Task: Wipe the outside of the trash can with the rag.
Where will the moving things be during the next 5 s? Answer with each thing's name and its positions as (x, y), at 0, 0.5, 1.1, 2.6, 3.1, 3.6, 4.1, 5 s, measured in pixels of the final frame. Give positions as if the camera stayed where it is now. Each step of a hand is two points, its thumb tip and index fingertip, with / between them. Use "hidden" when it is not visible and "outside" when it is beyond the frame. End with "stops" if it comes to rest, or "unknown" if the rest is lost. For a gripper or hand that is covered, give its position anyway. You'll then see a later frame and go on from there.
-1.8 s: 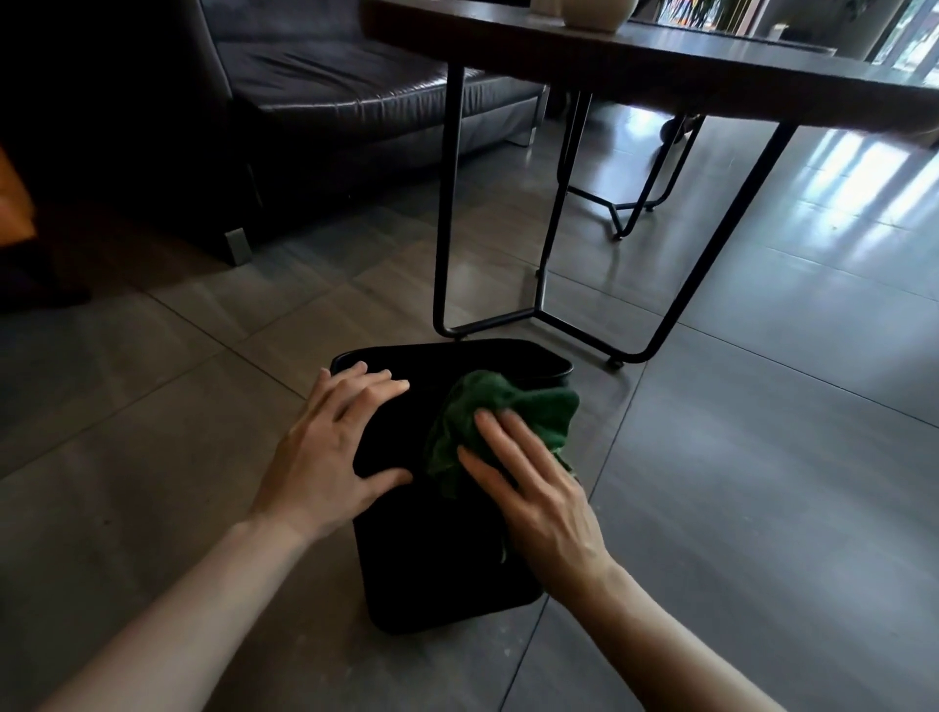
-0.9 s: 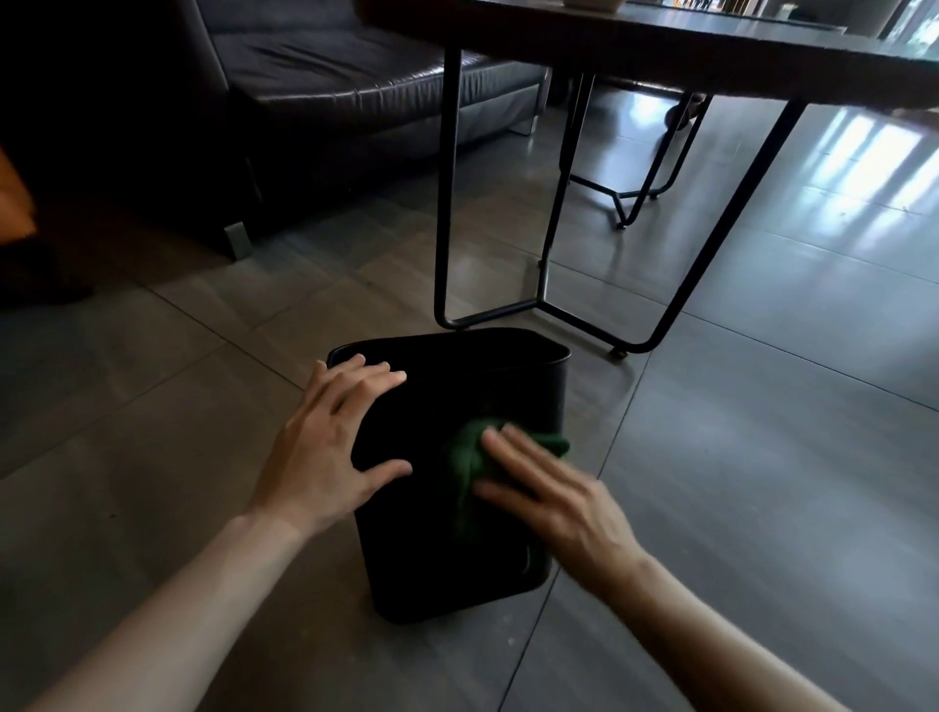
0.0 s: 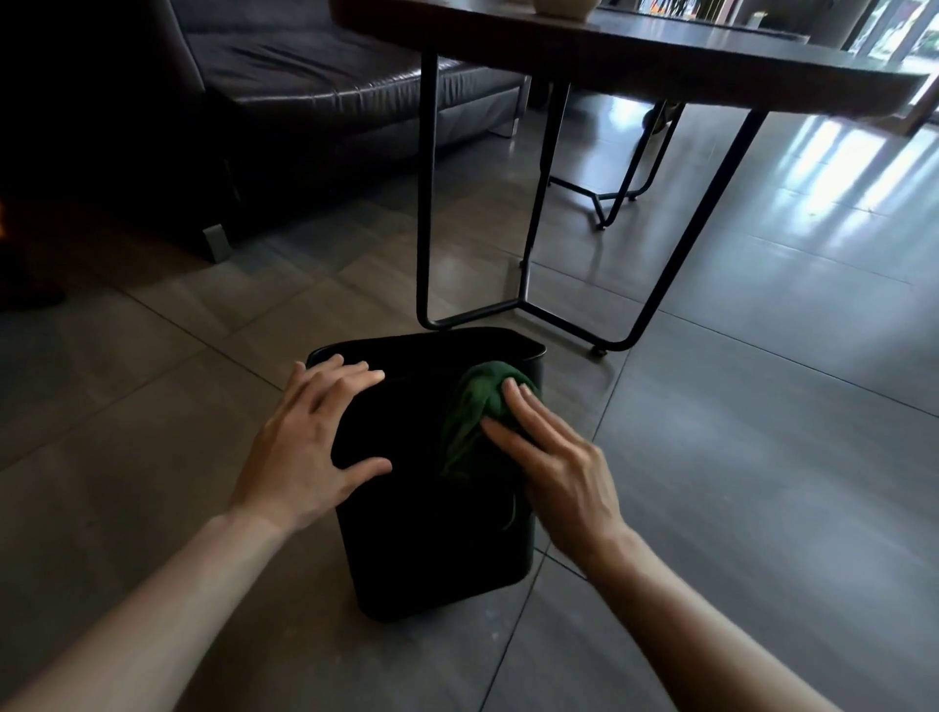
black trash can: (427, 474) (429, 468) (424, 500) (418, 517) (415, 499) (411, 519) (414, 517) (406, 520)
green rag: (484, 415) (497, 510) (526, 407) (458, 312) (404, 518) (414, 469) (410, 553) (428, 584)
left hand: (389, 466)/(377, 371) (392, 460)/(377, 365) (350, 484)/(361, 389) (387, 433)/(373, 351) (371, 397)/(382, 339) (381, 393)/(392, 339) (388, 405)/(401, 352) (385, 401)/(399, 351)
right hand: (510, 450)/(490, 415) (539, 532)/(507, 490) (565, 401)/(516, 372) (506, 326)/(496, 275) (391, 619)/(355, 567) (406, 522)/(397, 451) (379, 625)/(371, 599) (431, 631)/(403, 616)

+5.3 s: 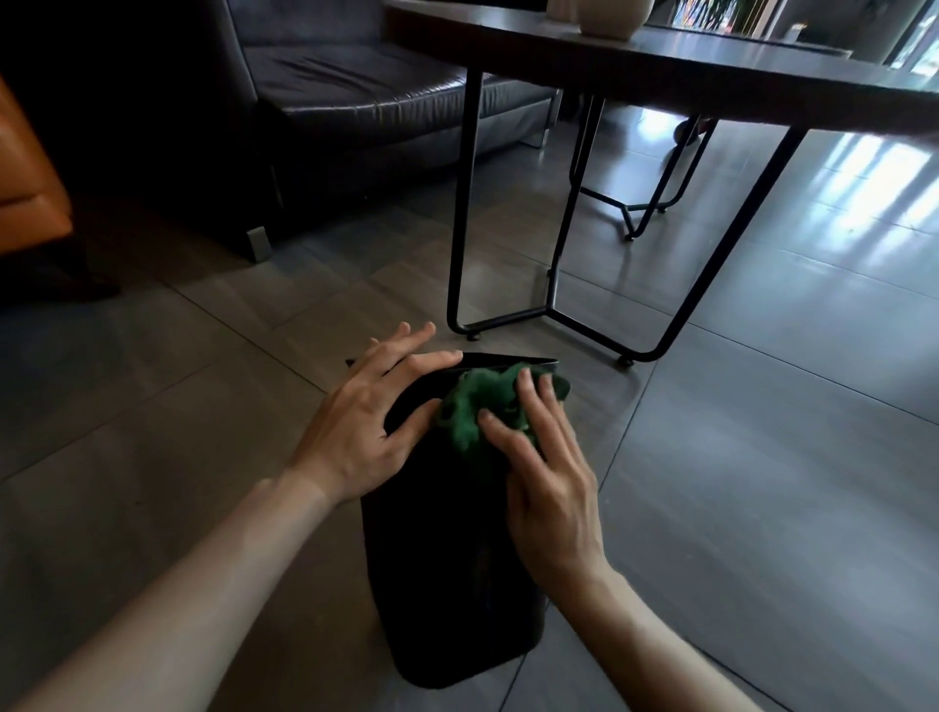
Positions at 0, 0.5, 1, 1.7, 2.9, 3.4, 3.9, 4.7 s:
black trash can: (455, 517) (452, 517) (440, 513) (451, 520) (452, 529) (457, 527) (468, 530) (485, 513)
green rag: (496, 408) (513, 396) (479, 453) (493, 386) (490, 414) (533, 558) (537, 442) (561, 413)
left hand: (444, 398)/(457, 355) (424, 403)/(438, 361) (403, 400)/(414, 356) (415, 409)/(425, 365) (429, 426)/(438, 382) (442, 431)/(450, 387) (470, 432)/(477, 390) (531, 473)/(498, 396)
right hand: (499, 442)/(487, 416) (539, 418)/(518, 404) (502, 484)/(487, 473) (525, 431)/(500, 387) (505, 459)/(491, 419) (545, 613)/(533, 569) (529, 502)/(542, 441) (560, 484)/(563, 410)

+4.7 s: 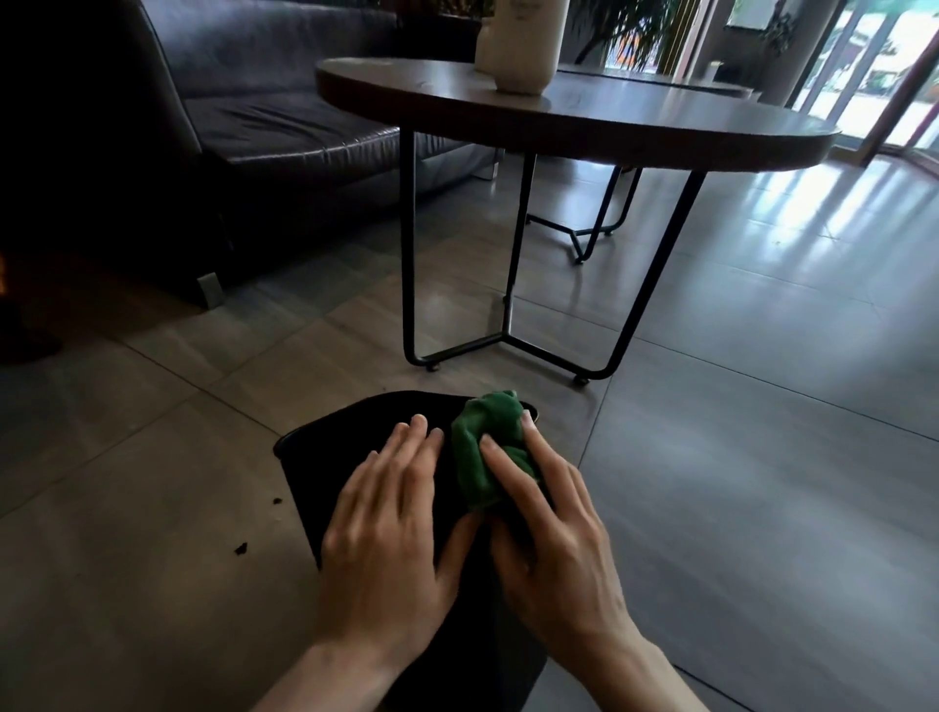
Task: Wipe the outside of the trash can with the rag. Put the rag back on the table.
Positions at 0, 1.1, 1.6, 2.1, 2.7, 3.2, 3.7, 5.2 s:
black trash can: (425, 551) (453, 571) (467, 570) (455, 544) (426, 454) (439, 461) stops
green rag: (493, 445) (610, 546) (610, 552) (573, 491) (513, 410) (527, 387) (587, 417) hidden
left hand: (467, 507)/(432, 433) (609, 636)/(625, 597) (405, 484)/(357, 411) (385, 481)/(348, 448) (367, 377)/(330, 375) (410, 384)/(370, 329) (491, 377)/(469, 295) unknown
right hand: (499, 513)/(492, 443) (597, 581)/(594, 552) (592, 604)/(588, 557) (555, 525)/(546, 471) (508, 419)/(498, 375) (552, 443)/(501, 371) (629, 462)/(580, 404) unknown

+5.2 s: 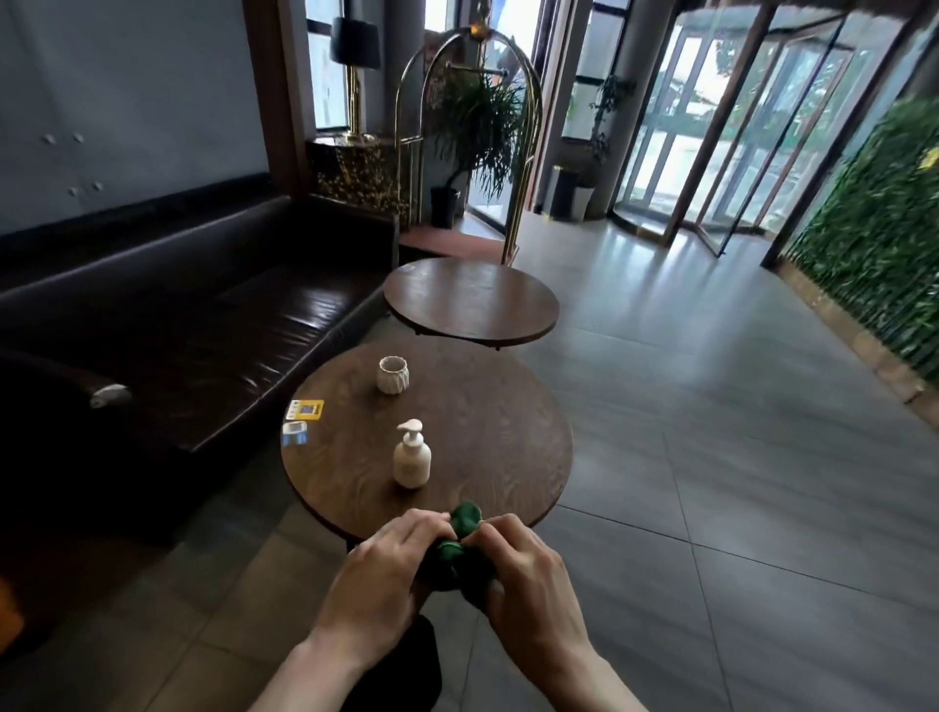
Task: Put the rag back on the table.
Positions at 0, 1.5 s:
green rag: (458, 552) (494, 455)
left hand: (446, 575)/(459, 541) (484, 475)/(481, 452)
right hand: (467, 578)/(469, 557) (492, 477)/(484, 457)

